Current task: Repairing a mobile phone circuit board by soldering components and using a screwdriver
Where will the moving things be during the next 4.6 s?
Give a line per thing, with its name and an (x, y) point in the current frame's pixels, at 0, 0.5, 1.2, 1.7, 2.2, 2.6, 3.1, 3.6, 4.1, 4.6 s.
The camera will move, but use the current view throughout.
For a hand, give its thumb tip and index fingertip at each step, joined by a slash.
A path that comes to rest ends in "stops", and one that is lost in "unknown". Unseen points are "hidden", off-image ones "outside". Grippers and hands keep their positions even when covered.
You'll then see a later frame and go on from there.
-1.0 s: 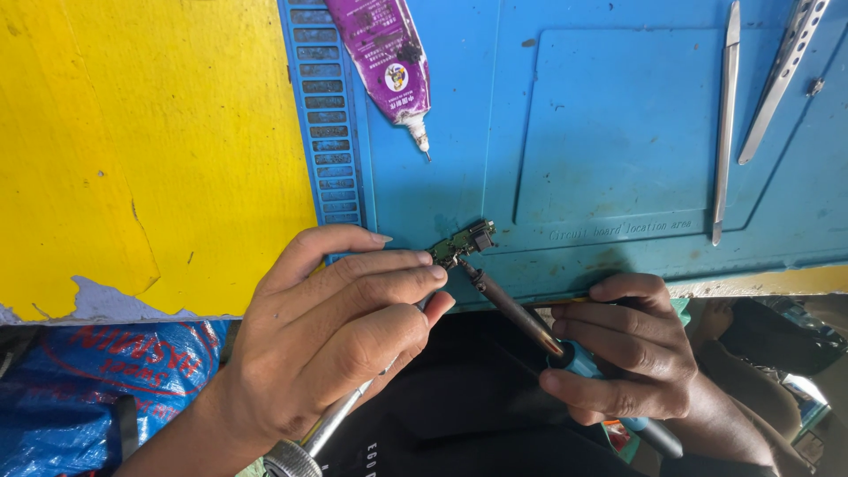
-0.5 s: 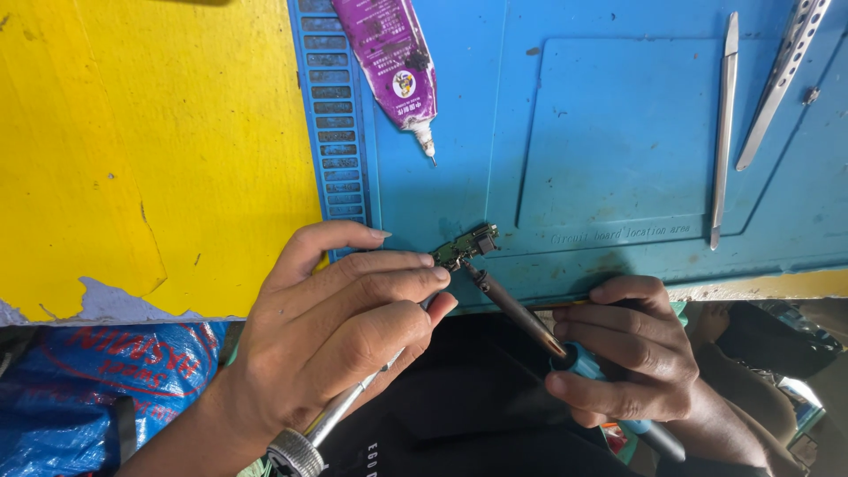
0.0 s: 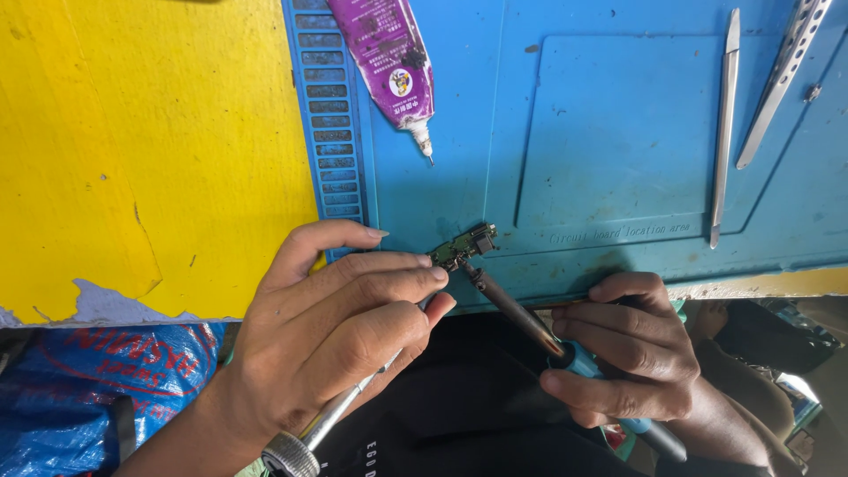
soldering iron with blue handle: (564, 355) (572, 358) (566, 359) (566, 358) (568, 360) (570, 357) (568, 356) (573, 359) (572, 361) (659, 350)
silver precision screwdriver: (350, 395) (352, 393) (357, 402) (353, 399) (350, 401) (351, 397) (351, 396) (351, 398) (352, 401) (359, 442)
left hand: (449, 301)/(411, 332) (448, 301)/(413, 327) (446, 306)/(423, 322) (445, 305)/(422, 322) (446, 306)/(419, 320) (444, 307)/(420, 322) (445, 306)/(418, 321) (446, 305)/(420, 321) (442, 306)/(419, 316) (446, 316)/(419, 327)
right hand: (575, 409)/(545, 384) (585, 414)/(554, 384) (579, 416)/(548, 382) (583, 415)/(548, 384) (585, 420)/(549, 384) (588, 421)/(554, 382) (587, 419)/(550, 382) (590, 422)/(558, 383) (595, 423)/(558, 386) (656, 421)/(665, 376)

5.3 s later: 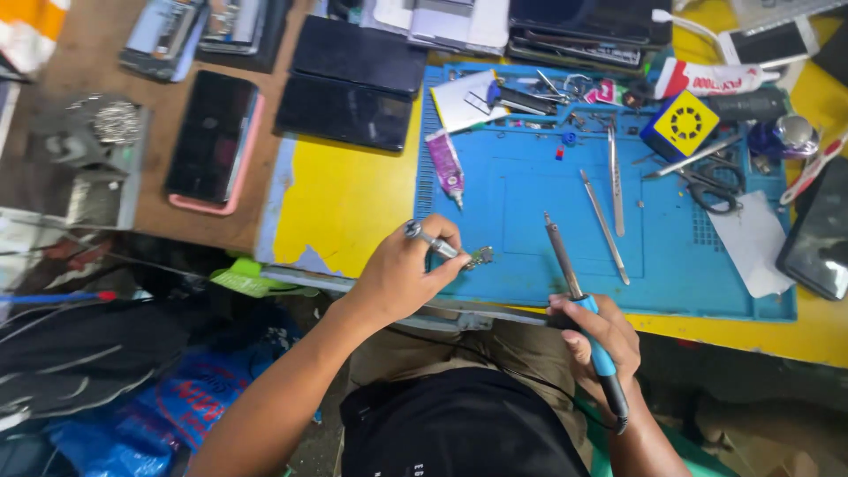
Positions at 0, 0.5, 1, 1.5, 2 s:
soldering iron with blue handle: (583, 307) (588, 303) (610, 300) (642, 314) (526, 265)
silver precision screwdriver: (439, 245) (445, 196) (471, 192) (528, 191) (616, 191)
left hand: (464, 262)/(451, 250) (452, 197)/(459, 199) (436, 178)/(442, 179) (637, 157)/(648, 152) (502, 350)/(538, 344)
right hand: (571, 338)/(565, 306) (577, 332)/(568, 300) (599, 334)/(598, 301) (627, 346)/(649, 323) (540, 292)/(523, 255)

